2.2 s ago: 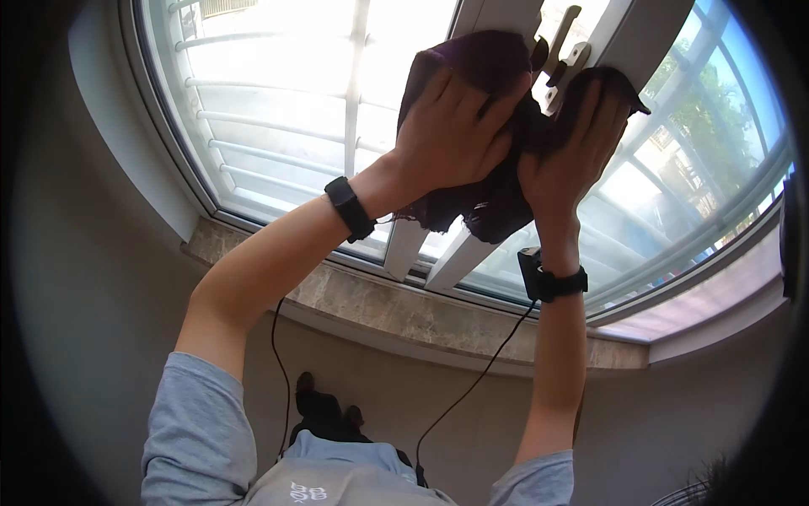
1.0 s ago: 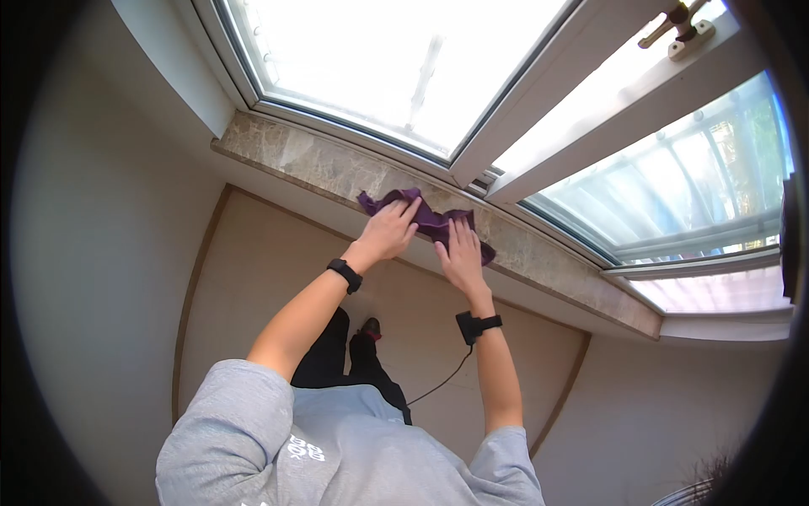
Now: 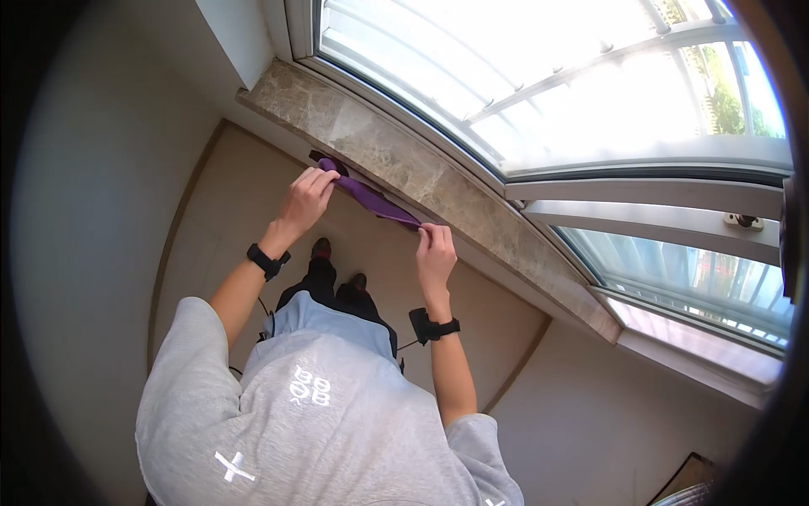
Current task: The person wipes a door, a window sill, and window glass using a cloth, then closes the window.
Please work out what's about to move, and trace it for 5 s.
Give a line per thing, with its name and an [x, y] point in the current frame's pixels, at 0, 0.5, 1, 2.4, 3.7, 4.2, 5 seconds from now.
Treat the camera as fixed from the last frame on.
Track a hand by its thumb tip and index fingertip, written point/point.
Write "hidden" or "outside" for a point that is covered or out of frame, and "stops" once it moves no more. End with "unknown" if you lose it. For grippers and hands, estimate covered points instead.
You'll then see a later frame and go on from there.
purple cloth: [367, 197] [404, 177] [439, 192] [501, 251] [529, 275] [578, 312] [527, 270]
left hand: [331, 181]/[336, 173] [388, 145]/[394, 128] [418, 208]/[430, 183] [489, 233]/[495, 222] [525, 272]/[532, 257] [573, 316]/[584, 299] [523, 264]/[527, 243]
right hand: [426, 228]/[427, 229] [434, 178]/[453, 167] [448, 214]/[472, 201] [505, 253]/[523, 242] [546, 273]/[561, 268] [585, 317]/[590, 316] [532, 278]/[549, 266]

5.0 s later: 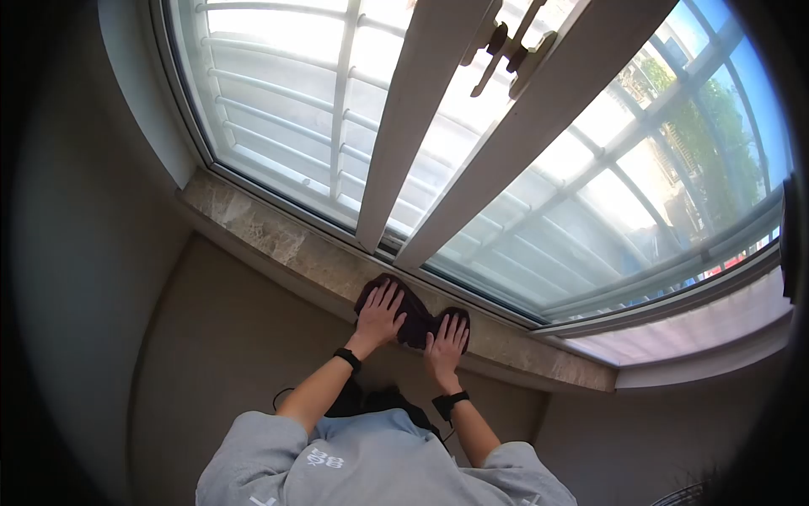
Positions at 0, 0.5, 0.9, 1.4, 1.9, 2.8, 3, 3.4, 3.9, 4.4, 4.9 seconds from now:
purple cloth: [416, 321] [338, 284] [386, 312] [441, 349] [581, 361] hidden hidden hidden [767, 118] [761, 155] [750, 193]
left hand: [404, 314]/[402, 290] [300, 252]/[294, 240] [369, 304]/[368, 295] [406, 319]/[399, 316] [586, 301]/[569, 284] unknown
right hand: [430, 332]/[448, 315] [366, 296]/[373, 276] [402, 309]/[412, 294] [482, 352]/[486, 346] [634, 338]/[635, 327] unknown

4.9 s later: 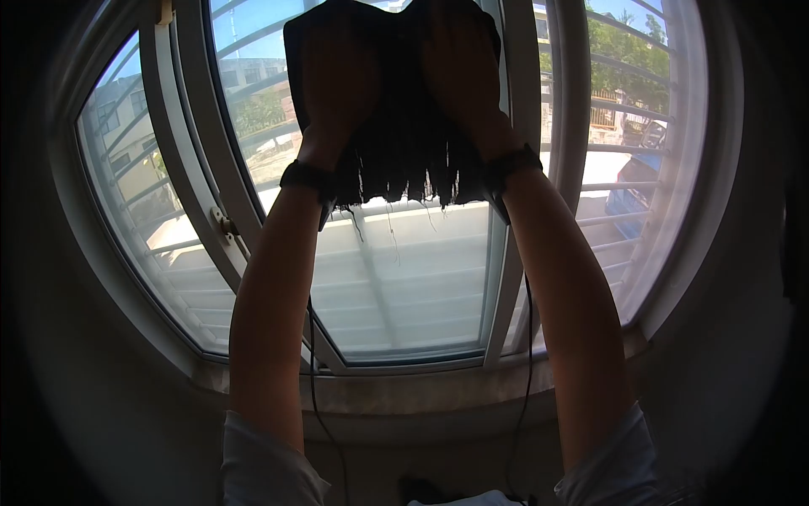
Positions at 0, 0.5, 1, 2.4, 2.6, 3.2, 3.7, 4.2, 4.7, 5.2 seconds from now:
purple cloth: [399, 104] [392, 193] [299, 110] [416, 167] [427, 219] [418, 320] [298, 202] [356, 329] [396, 249] [420, 346]
left hand: [370, 54]/[351, 26] [365, 171]/[344, 126] [254, 54]/[218, 34] [396, 162]/[362, 126] [419, 220]/[399, 185] [391, 317]/[384, 293] [277, 169]/[250, 142] [343, 320]/[343, 299] [383, 246]/[360, 208] [400, 347]/[408, 331]
right hand: [418, 43]/[435, 4] [409, 152]/[404, 106] [307, 22]/outside [455, 137]/[480, 105] [455, 183]/[487, 154] [442, 309]/[448, 282] [306, 178]/[313, 132] [369, 321]/[362, 302] [415, 230]/[423, 196] [434, 344]/[463, 330]

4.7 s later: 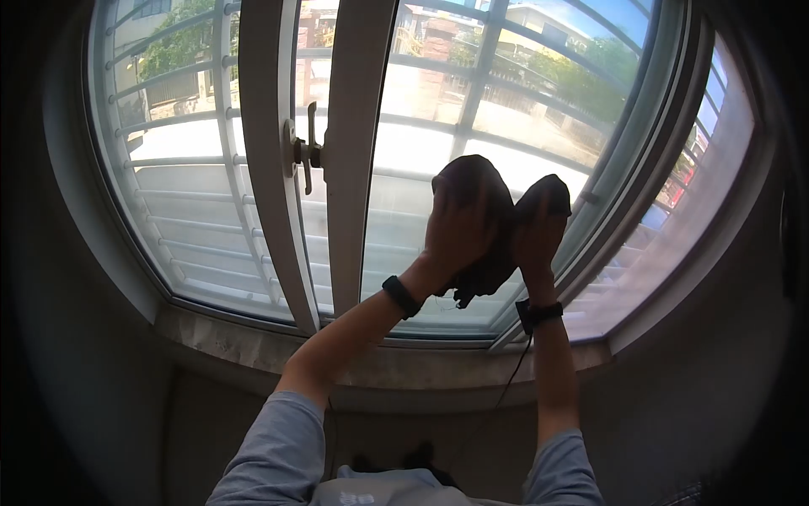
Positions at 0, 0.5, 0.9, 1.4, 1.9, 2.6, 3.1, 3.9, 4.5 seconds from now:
purple cloth: [499, 234] [452, 324] [397, 358] [347, 391] [436, 411] [504, 445] [610, 456] [605, 462] [648, 469]
left hand: [491, 229]/[480, 184] [433, 323]/[444, 308] [373, 357]/[381, 332] outside unknown
right hand: [513, 219]/[538, 192] [462, 323]/[493, 315] [366, 347]/[373, 327] [399, 352]/[401, 340] [454, 381]/[458, 372] [546, 415]/[551, 411] [630, 431]/[626, 430] [656, 434]/[658, 433] [669, 465]/[672, 460]

